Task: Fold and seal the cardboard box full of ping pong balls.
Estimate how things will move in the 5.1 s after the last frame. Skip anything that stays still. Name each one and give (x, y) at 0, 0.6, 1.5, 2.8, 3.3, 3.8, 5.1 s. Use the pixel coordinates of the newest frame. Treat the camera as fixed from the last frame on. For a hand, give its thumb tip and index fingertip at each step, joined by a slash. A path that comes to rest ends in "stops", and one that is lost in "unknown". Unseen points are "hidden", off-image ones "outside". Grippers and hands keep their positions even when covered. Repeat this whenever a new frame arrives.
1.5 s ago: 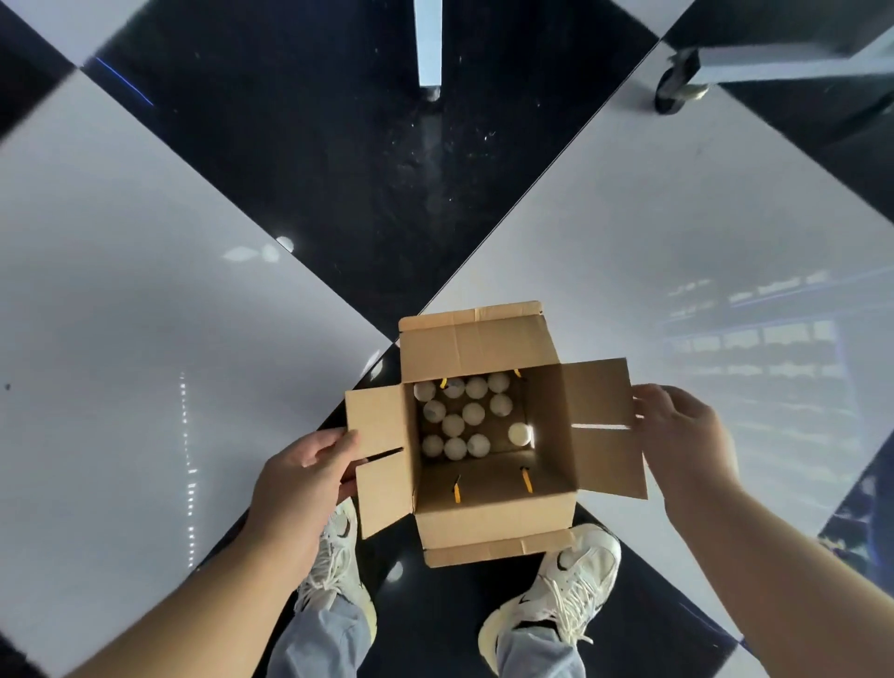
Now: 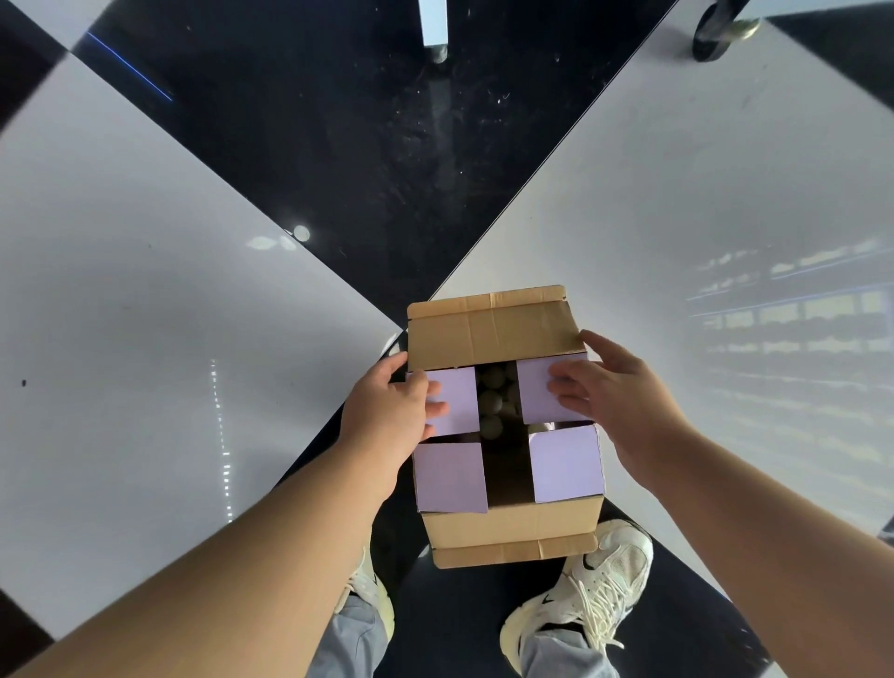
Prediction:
left hand: (422, 371)/(411, 348) (368, 339)/(408, 351) (431, 448)/(437, 418) (457, 509)/(404, 494) (433, 550)/(437, 535) (447, 557)/(438, 531) (441, 449)/(432, 438)
right hand: (562, 371)/(573, 328) (642, 324)/(589, 333) (584, 430)/(560, 395) (574, 514)/(597, 499) (572, 532)/(600, 512) (587, 542)/(593, 499) (575, 445)/(572, 438)

